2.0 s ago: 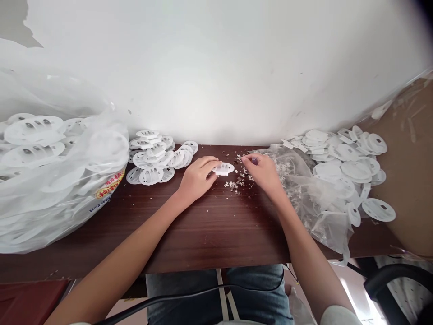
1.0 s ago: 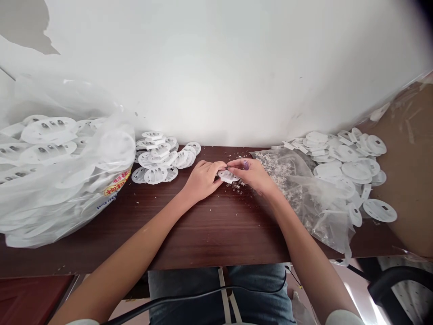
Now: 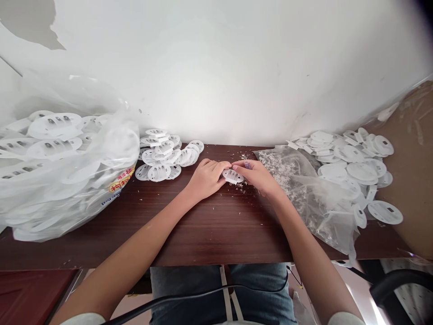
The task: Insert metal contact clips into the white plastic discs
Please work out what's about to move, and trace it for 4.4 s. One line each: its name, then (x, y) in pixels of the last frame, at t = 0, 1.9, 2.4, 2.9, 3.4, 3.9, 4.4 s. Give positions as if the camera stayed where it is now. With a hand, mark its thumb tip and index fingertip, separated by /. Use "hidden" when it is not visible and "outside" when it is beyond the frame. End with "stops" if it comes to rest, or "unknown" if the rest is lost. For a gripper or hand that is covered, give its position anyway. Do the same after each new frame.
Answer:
white plastic disc: (233, 176) (228, 164) (213, 154) (217, 156) (218, 157) (220, 159) (216, 156)
small purple-handled screwdriver: (248, 166) hidden (234, 171) (233, 172) (231, 170) (228, 169) (234, 168)
left hand: (223, 175)/(230, 169) (227, 171)/(229, 164) (221, 157)/(217, 154) (224, 159)/(218, 156) (224, 161)/(220, 156) (227, 164)/(223, 161) (224, 160)/(218, 155)
right hand: (234, 168)/(230, 169) (238, 156)/(238, 167) (232, 171)/(227, 158) (228, 169)/(225, 170) (228, 169)/(227, 171) (227, 170)/(226, 173) (230, 166)/(229, 170)

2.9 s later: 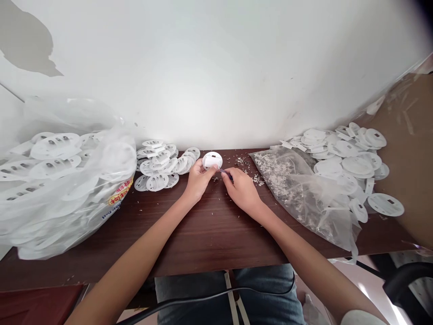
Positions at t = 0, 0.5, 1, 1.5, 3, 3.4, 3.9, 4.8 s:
white plastic disc: (212, 162) (214, 163) (216, 165) (211, 162) hidden (167, 143) stops
small purple-handled screwdriver: (229, 176) (227, 175) (225, 174) (229, 172) (217, 179) (203, 192) stops
left hand: (219, 165)/(214, 162) (219, 166)/(215, 162) (222, 169)/(218, 167) (218, 165)/(214, 161) (169, 147)/(163, 139) (257, 135)/(251, 129) (395, 220)/(404, 209) (375, 223)/(376, 235)
right hand: (223, 174)/(221, 175) (224, 173)/(223, 176) (223, 175)/(223, 178) (225, 170)/(224, 175) (210, 178)/(213, 186) (203, 194)/(208, 192) stops

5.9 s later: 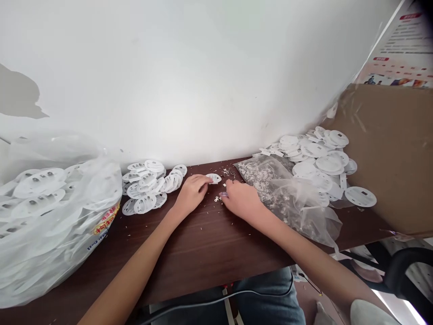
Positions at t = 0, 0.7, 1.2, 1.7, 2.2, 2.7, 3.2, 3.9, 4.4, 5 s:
white plastic disc: (213, 179) (215, 181) (221, 194) (221, 196) (221, 195) (219, 198) (218, 197) (218, 200) stops
small purple-handled screwdriver: (224, 194) (238, 183) (236, 184) (233, 188) (234, 186) (234, 187) (235, 195) (232, 193) (233, 198) (231, 197)
left hand: (205, 184)/(214, 183) (216, 189)/(211, 173) (220, 203)/(219, 180) (220, 204)/(222, 185) (219, 204)/(221, 184) (219, 204)/(222, 189) (216, 198)/(221, 193) (219, 200)/(223, 198) stops
right hand: (223, 194)/(228, 191) (236, 183)/(234, 185) (227, 187)/(224, 185) (227, 192)/(224, 191) (226, 186)/(224, 188) (220, 190)/(225, 191) (222, 191)/(225, 192) (223, 196)/(222, 194) stops

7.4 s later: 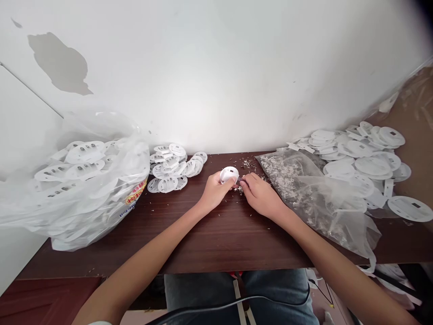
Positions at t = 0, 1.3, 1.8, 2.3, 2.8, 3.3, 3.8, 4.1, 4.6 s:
small purple-handled screwdriver: (244, 181) (240, 181) (281, 164) (274, 167) (289, 157) (259, 164) (265, 160) (260, 165) (257, 166)
left hand: (237, 177)/(236, 177) (238, 178)/(235, 174) (235, 175)/(230, 173) (236, 178)/(231, 171) (239, 179)/(232, 169) (239, 181)/(234, 171) (239, 183)/(235, 173) (240, 183)/(236, 174) (234, 181)/(237, 177)
right hand: (242, 182)/(243, 189) (247, 180)/(244, 180) (275, 166)/(281, 171) (271, 168)/(270, 171) (274, 153)/(269, 153) (259, 165)/(260, 168) (260, 162)/(260, 163) (260, 165)/(258, 166) (263, 167)/(259, 167)

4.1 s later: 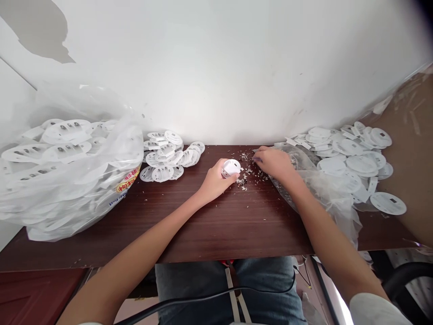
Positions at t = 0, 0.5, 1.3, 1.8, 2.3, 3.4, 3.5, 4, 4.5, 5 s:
white plastic disc: (231, 168) (232, 167) (243, 178) (242, 177) (242, 176) (239, 177) (240, 178) (241, 181) (240, 179) (228, 164)
small purple-handled screwdriver: (257, 159) (255, 160) (251, 163) (253, 163) (252, 164) (246, 166) (246, 166) (244, 168) (246, 168) (252, 169)
left hand: (238, 175)/(234, 166) (233, 172)/(235, 169) (236, 181)/(241, 178) (237, 179)/(242, 178) (237, 177)/(242, 174) (236, 178)/(239, 173) (235, 179)/(239, 173) (238, 179)/(240, 177) (235, 183)/(241, 174) (232, 170)/(226, 163)
right hand: (257, 159)/(256, 160) (260, 160)/(256, 161) (246, 171)/(243, 169) (245, 173)/(242, 172) (243, 171)/(238, 170) (240, 169)/(241, 172) (240, 169)/(241, 172) (239, 172)/(240, 174) (239, 172)/(240, 175) (243, 161)/(239, 170)

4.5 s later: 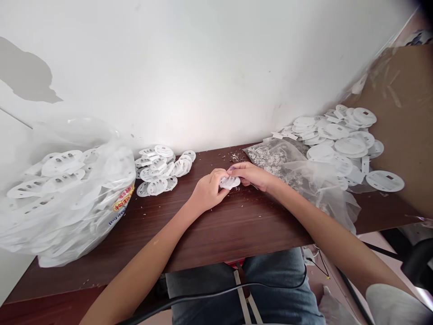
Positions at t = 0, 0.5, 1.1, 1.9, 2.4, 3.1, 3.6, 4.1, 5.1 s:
white plastic disc: (230, 181) (216, 169) (213, 165) (214, 166) (213, 165) (220, 169) (210, 164) (209, 164) (224, 171)
small purple-handled screwdriver: (233, 170) (240, 169) (229, 170) (230, 173) (229, 172) (227, 173) (236, 163) (255, 151) (238, 171)
left hand: (227, 185)/(229, 177) (221, 174)/(214, 168) (221, 169)/(211, 166) (219, 169)/(211, 166) (220, 170)/(212, 167) (224, 175)/(217, 176) (217, 166)/(208, 164) (218, 168)/(209, 162) (220, 178)/(225, 172)
right hand: (228, 175)/(230, 178) (230, 164)/(229, 172) (227, 172)/(225, 175) (226, 173)/(225, 176) (227, 173)/(226, 175) (228, 173)/(227, 175) (232, 162)/(232, 170) (254, 138)/(248, 146) (227, 172)/(231, 169)

